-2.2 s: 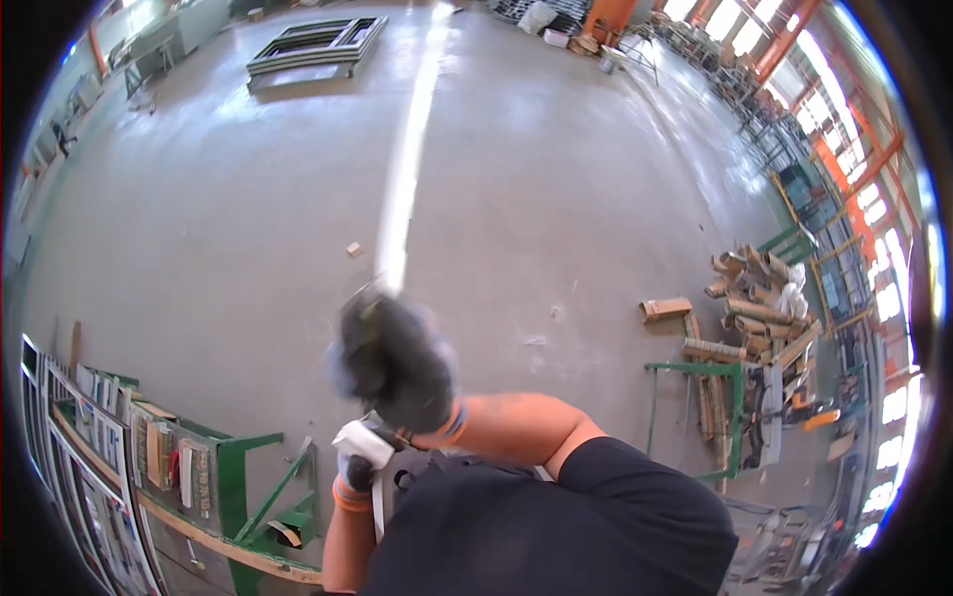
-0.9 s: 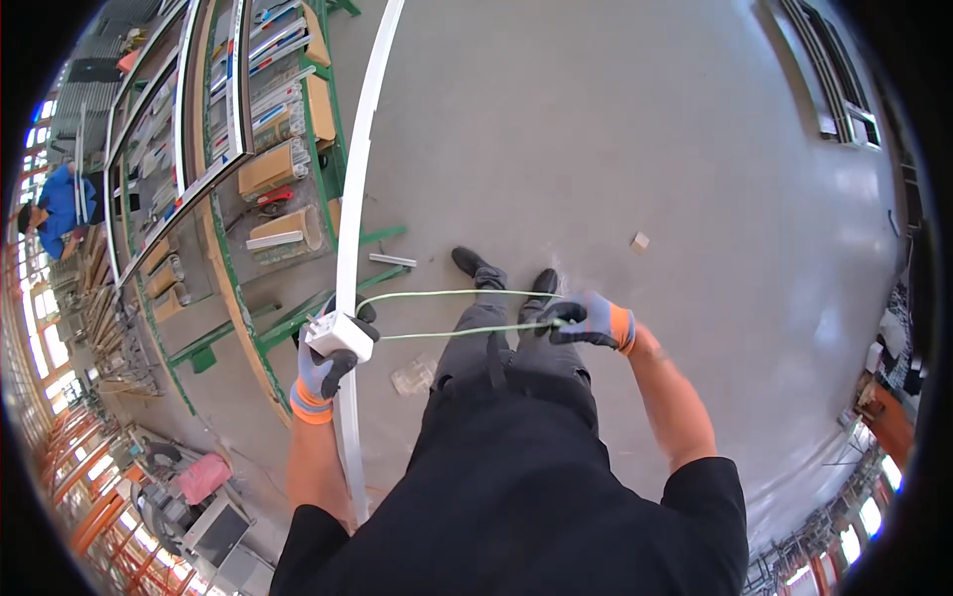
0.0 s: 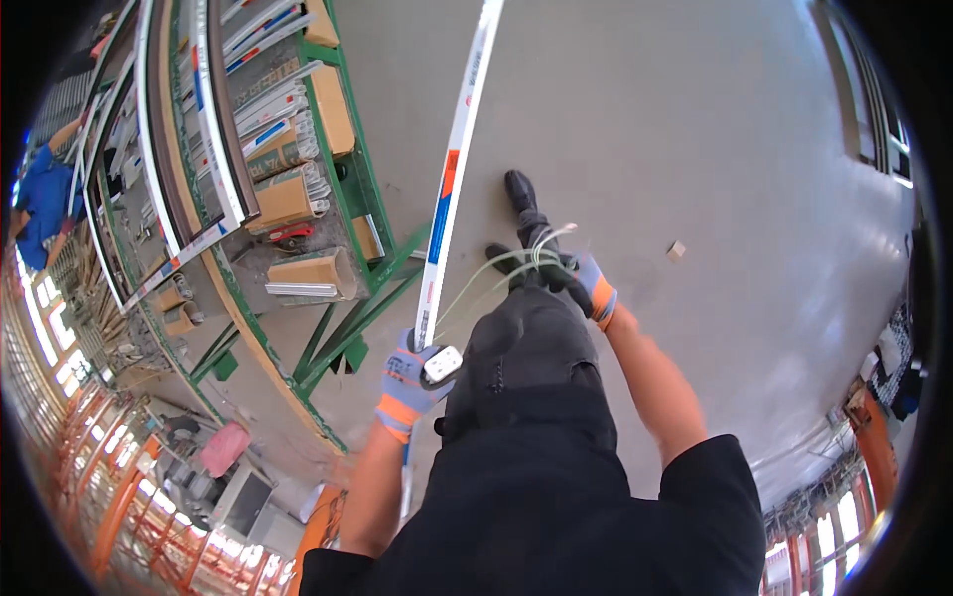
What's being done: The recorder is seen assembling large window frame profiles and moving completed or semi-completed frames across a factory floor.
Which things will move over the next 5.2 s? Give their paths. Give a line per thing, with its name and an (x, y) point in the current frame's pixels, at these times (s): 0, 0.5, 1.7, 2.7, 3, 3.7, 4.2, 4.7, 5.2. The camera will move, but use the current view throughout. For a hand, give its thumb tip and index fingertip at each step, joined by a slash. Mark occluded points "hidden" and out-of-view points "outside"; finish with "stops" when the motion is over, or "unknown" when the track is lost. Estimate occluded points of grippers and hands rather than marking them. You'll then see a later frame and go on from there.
long white profile strip with red and blue labels: (432, 283) (461, 220) (399, 245) (418, 261) (415, 267) (418, 266) (426, 203) (437, 174) (408, 191)
white plug-in charger: (441, 365) (469, 292) (400, 306) (421, 316) (417, 322) (411, 329) (430, 253) (446, 186) (420, 197)
light green charging cable: (529, 259) (517, 177) (529, 260) (511, 278) (512, 284) (427, 208) (504, 123) (414, 147) (401, 171)
left hand: (458, 378)/(449, 355) (477, 309)/(467, 279) (403, 315)/(392, 298) (432, 319)/(422, 304) (426, 328)/(417, 310) (416, 333)/(406, 313) (434, 259)/(423, 252) (446, 192)/(439, 190) (421, 204)/(414, 203)
right hand: (550, 267)/(551, 276) (527, 174)/(511, 183) (496, 248)/(510, 249) (502, 265)/(511, 256) (498, 275)/(505, 263) (410, 221)/(411, 211) (473, 124)/(476, 127) (405, 151)/(400, 148) (393, 186)/(387, 183)

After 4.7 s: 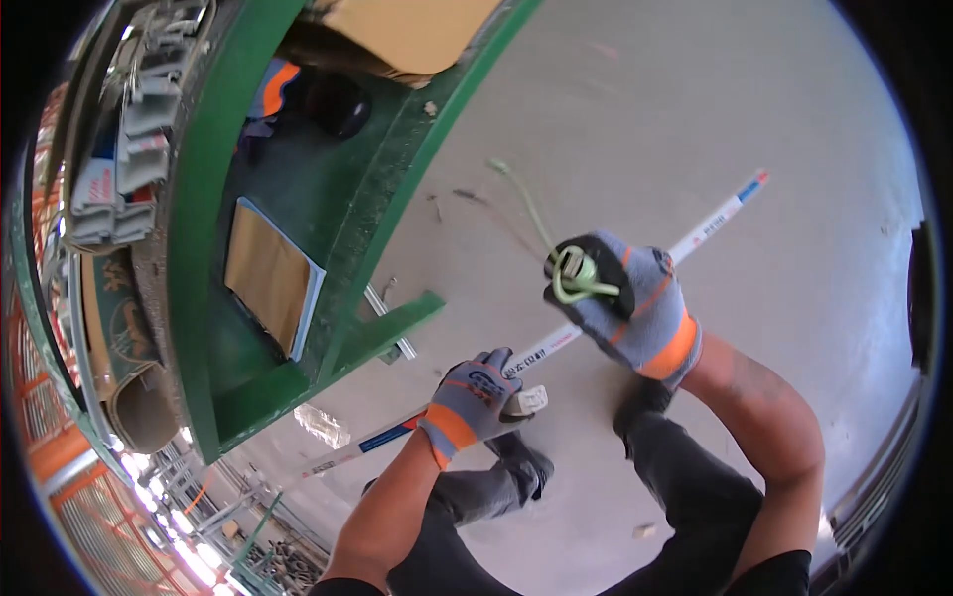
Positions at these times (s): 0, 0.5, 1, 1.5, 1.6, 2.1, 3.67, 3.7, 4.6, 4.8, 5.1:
long white profile strip with red and blue labels: (536, 353) (444, 320) (418, 340) (390, 354) (388, 356) (383, 354) (400, 333) (406, 331) (383, 342) stops
white plug-in charger: (529, 401) (456, 359) (432, 376) (403, 388) (402, 389) (398, 388) (412, 366) (417, 365) (396, 376) stops
light green charging cable: (573, 273) (497, 286) (393, 229) (336, 256) (315, 252) (254, 272) stops
left hand: (517, 417)/(508, 390) (444, 375)/(431, 351) (419, 388)/(404, 365) (394, 400)/(379, 378) (394, 401)/(379, 379) (387, 405)/(376, 379) (416, 381)/(399, 358) (421, 379)/(405, 356) (387, 387)/(378, 364) (383, 390)/(373, 367) (382, 385)/(370, 364)
right hand: (568, 297)/(566, 265) (418, 338)/(406, 317) (337, 318)/(336, 276) (292, 349)/(285, 321) (276, 342)/(284, 322) (192, 280)/(189, 261) (281, 199)/(286, 184) (284, 200)/(291, 184) (240, 219)/(254, 192) (251, 162)/(251, 140) (263, 106)/(256, 91)

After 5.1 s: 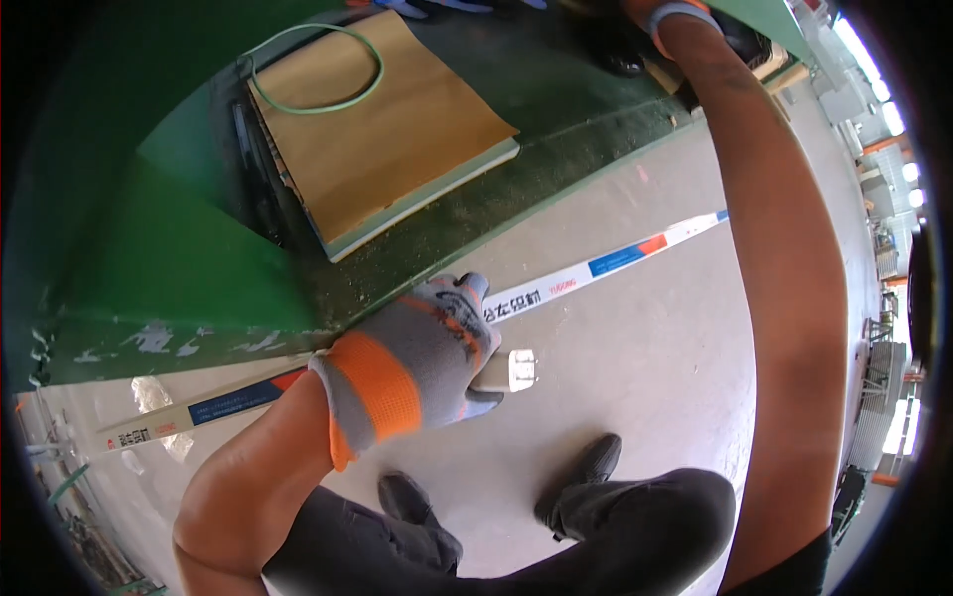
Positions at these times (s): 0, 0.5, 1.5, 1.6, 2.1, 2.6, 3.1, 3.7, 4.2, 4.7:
long white profile strip with red and blue labels: (506, 305) (494, 311) (511, 318) (505, 319) (490, 319) (495, 319) (491, 317) (527, 300) (569, 296) (586, 296)
white plug-in charger: (509, 371) (498, 377) (513, 380) (508, 384) (493, 384) (498, 383) (490, 384) (527, 369) (569, 357) (583, 361)
left hand: (471, 381)/(454, 338) (471, 384)/(458, 337) (476, 404)/(457, 355) (464, 408)/(443, 358) (456, 407)/(441, 353) (461, 409)/(445, 350) (453, 406)/(437, 349) (549, 391)/(539, 336) (567, 388)/(549, 329) (591, 393)/(572, 333)
right hand: outside outside (631, 24)/(631, 7) (616, 17)/outside outside outside (609, 1)/outside (626, 7)/(614, 4) (667, 65)/(650, 62) (637, 63)/(627, 57)

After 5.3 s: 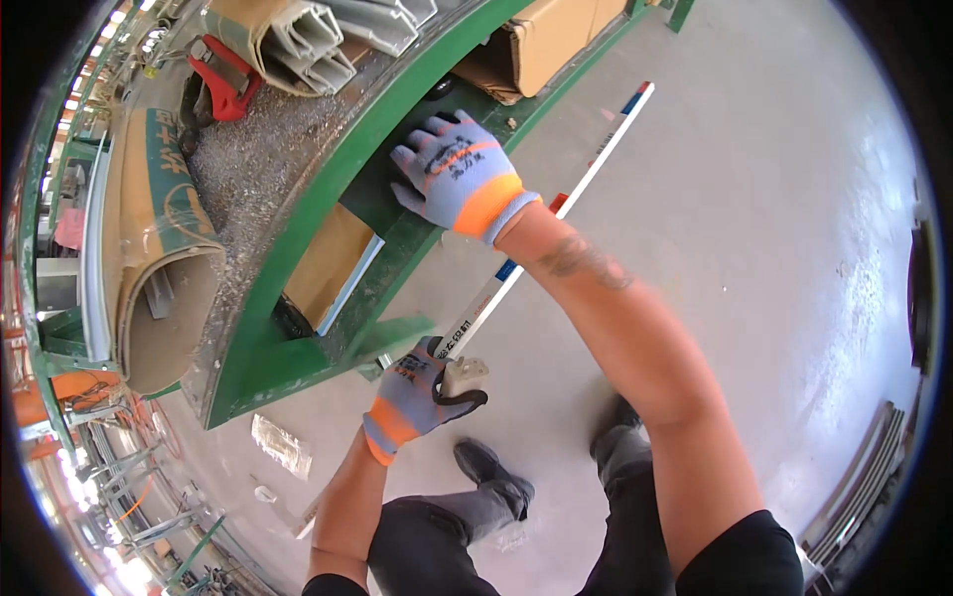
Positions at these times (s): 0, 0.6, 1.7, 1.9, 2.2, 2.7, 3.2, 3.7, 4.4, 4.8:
long white profile strip with red and blue labels: (469, 320) (544, 382) outside hidden hidden hidden hidden hidden hidden hidden
white plug-in charger: (463, 375) (583, 510) hidden hidden hidden hidden hidden hidden hidden hidden
left hand: (479, 403)/(460, 363) (594, 528)/(567, 478) unknown
right hand: (405, 185)/(408, 155) (613, 520)/(605, 490) unknown

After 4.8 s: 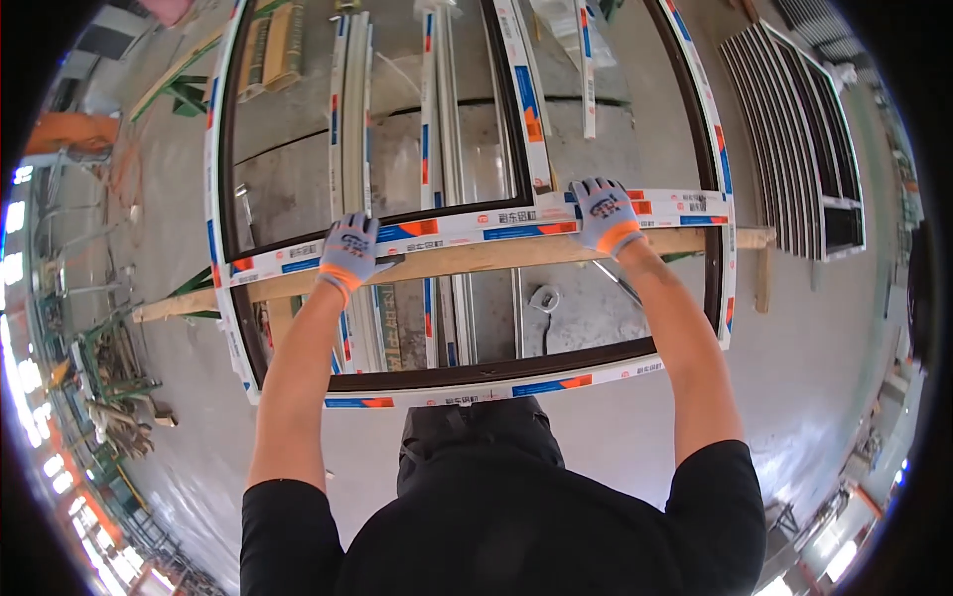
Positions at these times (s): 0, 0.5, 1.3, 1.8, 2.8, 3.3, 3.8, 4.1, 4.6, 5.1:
long white profile strip with red and blue labels: (484, 235) (458, 187) stops
long white profile strip with red and blue labels: hidden (398, 339) (389, 339) (454, 337) (527, 447) (490, 387) (536, 382) (618, 367) (634, 347) (633, 358)
left hand: (394, 261)/(368, 223) (346, 439)/(340, 432) (407, 444)/(403, 436) (500, 489)/(505, 476) (503, 495)/(488, 478) (452, 439)/(437, 418) (475, 419)/(456, 396) (484, 402)/(481, 384) (493, 399)/(492, 378) (498, 400)/(492, 386)
right hand: (576, 225)/(578, 187) (518, 300)/(539, 259) (438, 422)/(449, 407) (483, 457)/(497, 453) (706, 432)/(717, 423) (679, 395)/(688, 381) (680, 364)/(686, 355) (698, 365)/(707, 347) (706, 354)/(714, 338) (704, 360)/(711, 344)

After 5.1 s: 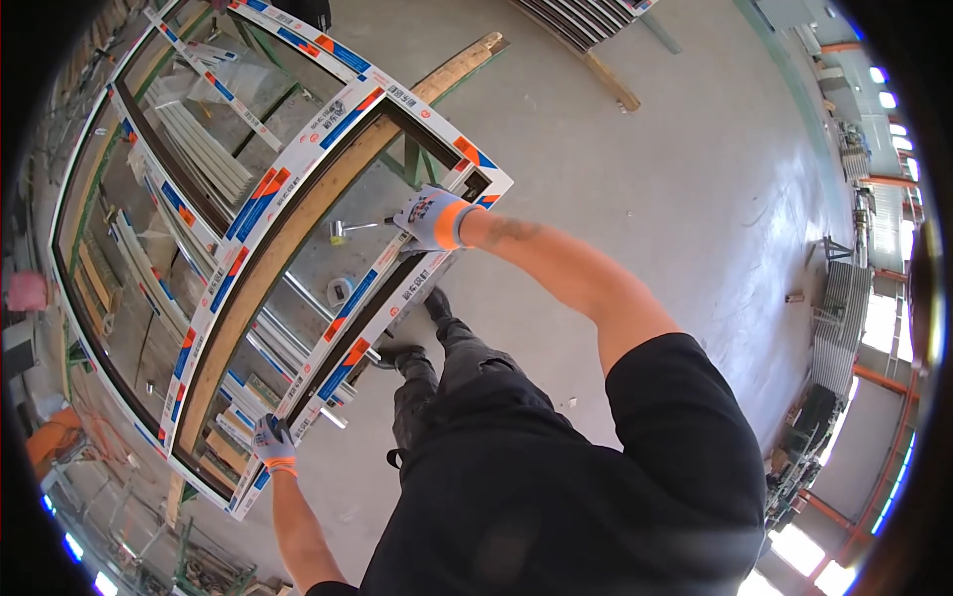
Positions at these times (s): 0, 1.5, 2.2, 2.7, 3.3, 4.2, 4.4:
long white profile strip with red and blue labels: (345, 310) (371, 321) (365, 320) (355, 332) (280, 482) (242, 509) (241, 509)
left hand: (280, 423)/(269, 416) (375, 356)/(343, 333) (377, 344)/(345, 320) (367, 343)/(337, 326) (310, 477)/(282, 465) (206, 526)/(205, 522) (209, 528)/(206, 525)
right hand: (408, 247)/(410, 221) (444, 264)/(434, 235) (440, 253)/(411, 215) (445, 240)/(442, 211) (340, 450)/(309, 422) (252, 518)/(235, 502) (248, 515)/(232, 501)

